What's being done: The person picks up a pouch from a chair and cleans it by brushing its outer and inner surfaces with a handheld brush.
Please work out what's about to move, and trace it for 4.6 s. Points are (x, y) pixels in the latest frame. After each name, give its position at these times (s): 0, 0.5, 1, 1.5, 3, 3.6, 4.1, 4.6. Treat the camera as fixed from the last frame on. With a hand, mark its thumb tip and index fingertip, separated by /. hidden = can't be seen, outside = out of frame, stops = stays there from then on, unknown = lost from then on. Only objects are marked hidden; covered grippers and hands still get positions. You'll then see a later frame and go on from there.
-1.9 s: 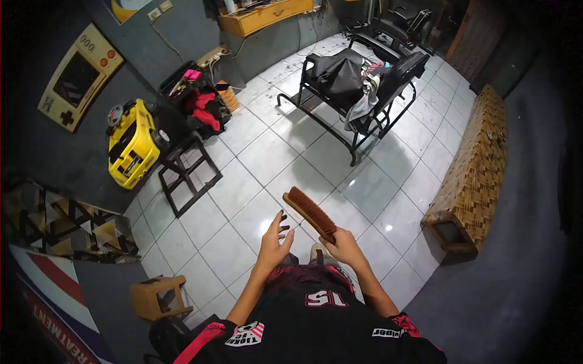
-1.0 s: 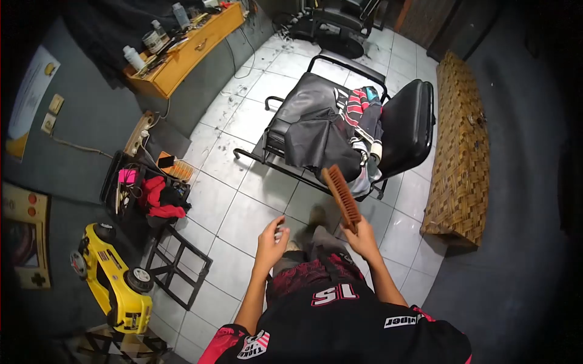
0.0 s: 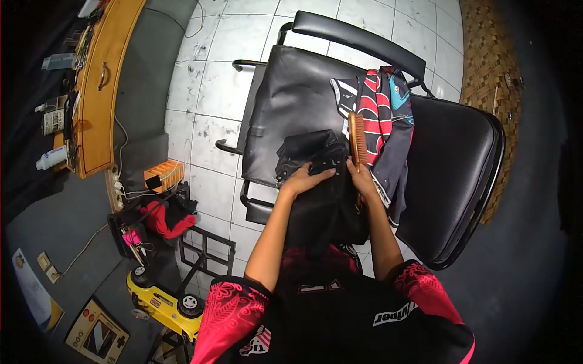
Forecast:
wooden hand brush: (357, 147) (347, 174) (340, 302) (358, 332) (369, 356) (358, 363) (353, 346) (344, 322)
black leather pouch with straps: (319, 184) (322, 219) (315, 274) (334, 298) (355, 335) (352, 337) (348, 334) (338, 357)
left hand: (331, 173)/(306, 167) (320, 264)/(297, 225) (288, 327)/(292, 303) (328, 335)/(323, 323) outside (354, 363)/(352, 358) (349, 363)/(347, 360) outside
right hand: (348, 162)/(346, 162) (343, 200)/(333, 190) (324, 317)/(322, 302) (350, 340)/(345, 333) (367, 355)/(366, 354) (357, 362)/(356, 361) (367, 347)/(362, 343) (362, 317)/(352, 320)

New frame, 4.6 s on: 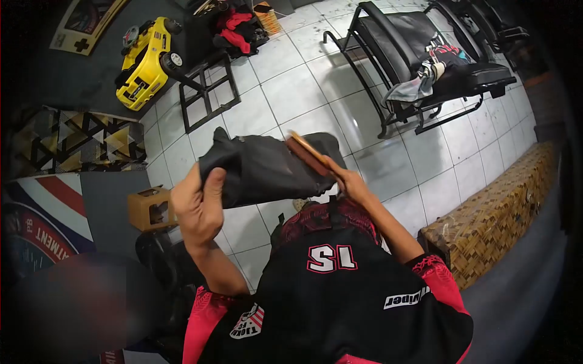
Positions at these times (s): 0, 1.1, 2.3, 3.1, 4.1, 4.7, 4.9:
wooden hand brush: (312, 156) (343, 163) (291, 157) (300, 158) (347, 195) (297, 147) (345, 186)
black leather pouch with straps: (264, 168) (251, 211) (222, 204) (194, 213) (222, 194) (238, 182) (236, 189)
left hand: (219, 167)/(219, 162) (221, 251)/(212, 242) (203, 210)/(196, 188) (214, 227)/(186, 182) (223, 190)/(205, 165) (226, 179)/(230, 165) (227, 183)/(235, 168)
right hand: (336, 177)/(327, 159) (360, 169)/(368, 175) (320, 174)/(322, 172) (322, 175)/(325, 174) (351, 197)/(356, 196) (329, 177)/(324, 169) (356, 189)/(361, 188)

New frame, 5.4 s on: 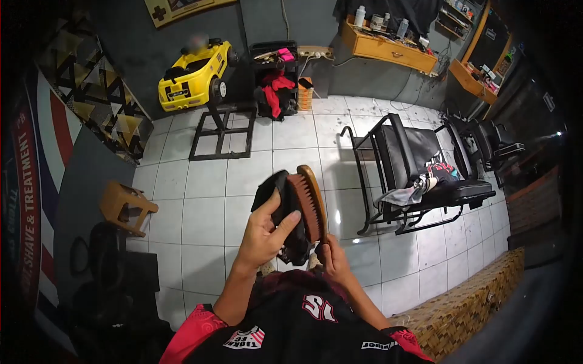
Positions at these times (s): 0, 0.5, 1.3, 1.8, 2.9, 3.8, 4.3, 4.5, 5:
wooden hand brush: (310, 206) (324, 225) (323, 210) (320, 245) (338, 194) (313, 195) (333, 248) (332, 194) (333, 262)
black leather pouch with straps: (284, 214) (277, 206) (279, 188) (280, 190) (297, 203) (309, 233) (318, 217) (326, 220) (318, 223)
left hand: (298, 213)/(292, 184) (290, 210)/(276, 171) (300, 201)/(251, 155) (297, 198)/(242, 152) (312, 210)/(276, 164) (314, 203)/(303, 177) (318, 216)/(310, 180) (326, 222)/(321, 183) (294, 210)/(300, 209)
right hand: (324, 244)/(321, 236) (337, 247)/(336, 251) (333, 240)/(328, 247) (330, 254)/(333, 257) (347, 236)/(337, 245) (338, 240)/(333, 238) (341, 264)/(342, 270) (346, 237)/(338, 244) (342, 274)/(342, 280)

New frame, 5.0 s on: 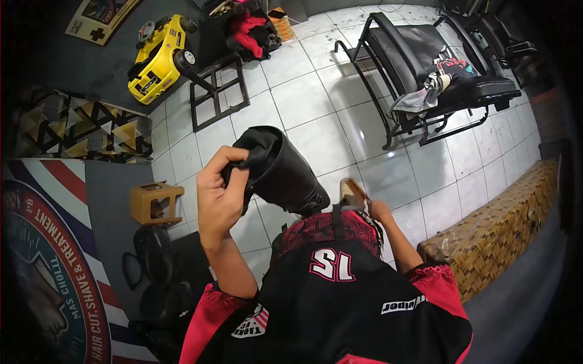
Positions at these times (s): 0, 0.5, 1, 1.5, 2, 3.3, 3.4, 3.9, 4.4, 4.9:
wooden hand brush: (357, 190) (296, 147) (297, 124) (349, 190) (243, 197) (336, 170) (308, 151) (349, 199) (248, 162) (323, 169)
black leather pouch with straps: (281, 171) (272, 158) (274, 151) (241, 172) (263, 159) (226, 180) (234, 178) (213, 190) (227, 190) (228, 196)
left hand: (245, 165)/(252, 161) (229, 147)/(216, 164) (240, 151)/(227, 156) (171, 172)/(165, 185) (198, 190)/(206, 176) (172, 186)/(173, 179) (181, 180)/(180, 171) (139, 197)/(135, 194) (183, 173)/(180, 176) (171, 189)/(172, 191)
right hand: (369, 202)/(370, 208) (329, 178)/(333, 175) (332, 163)/(329, 168) (360, 196)/(366, 197) (303, 185)/(299, 178) (358, 184)/(364, 188) (340, 172)/(344, 181) (360, 200)/(370, 203) (300, 190)/(305, 195) (342, 180)/(345, 183)

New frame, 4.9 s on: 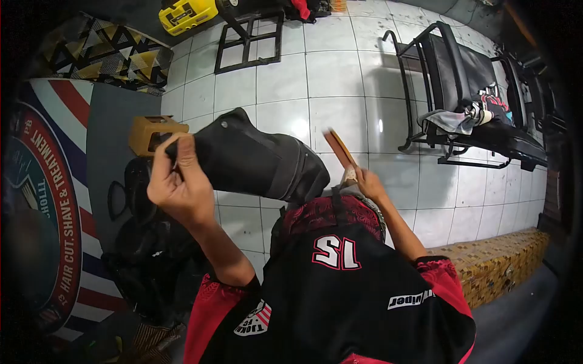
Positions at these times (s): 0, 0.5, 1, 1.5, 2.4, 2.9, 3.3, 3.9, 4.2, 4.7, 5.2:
wooden hand brush: (342, 151) (316, 149) (264, 131) (353, 183) (350, 175) (278, 151) (329, 148) (354, 176) (316, 130) (336, 158) (270, 149)
black leather pouch with straps: (251, 160) (240, 162) (254, 171) (227, 172) (242, 181) (239, 186) (249, 181) (243, 168) (254, 157) (260, 166) (287, 154)
left hand: (184, 136)/(184, 138) (150, 156)/(158, 152) (221, 143)/(220, 146) (153, 157)/(164, 154) (184, 155)/(192, 161) (178, 162)/(189, 176) (186, 159)/(196, 164) (185, 159)/(195, 141) (249, 160)/(229, 128) (239, 180)/(210, 128) (272, 183)/(239, 130)
right hand: (357, 168)/(358, 172) (341, 169)/(342, 166) (317, 176)/(316, 181) (364, 189)/(367, 189) (364, 182)/(372, 187) (316, 176)/(321, 177) (354, 170)/(358, 174) (364, 181)/(369, 184) (343, 164)/(342, 168) (353, 169)/(358, 170) (324, 183)/(323, 180)

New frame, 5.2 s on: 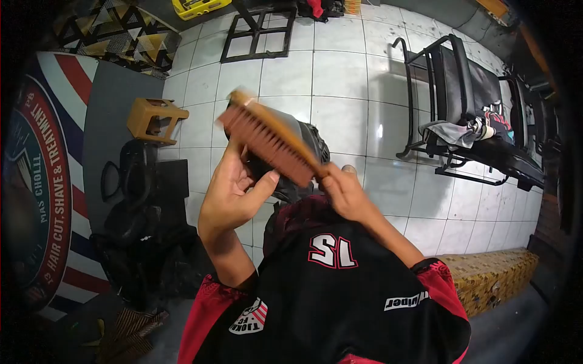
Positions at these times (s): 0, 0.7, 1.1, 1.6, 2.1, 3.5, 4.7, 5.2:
wooden hand brush: (271, 139) (304, 110) (319, 143) (291, 120) (330, 144) (338, 176) (254, 108) (347, 181)
black leather pouch with straps: (290, 146) (263, 141) (250, 142) (238, 139) (211, 139) (209, 136) (260, 163) (267, 140)
left hand: (271, 173)/(243, 116) (263, 159)/(227, 107) (232, 157)/(196, 109) (257, 152)/(198, 111) (211, 147)/(151, 124) (180, 141)/(129, 103) (211, 114)/(220, 90) (214, 118)/(228, 111)
right hand: (323, 179)/(321, 176) (336, 159)/(332, 168) (341, 167)/(347, 167) (319, 180)/(319, 176) (348, 166)/(353, 169) (347, 181)/(353, 187) (307, 167)/(306, 161) (353, 188)/(359, 191)

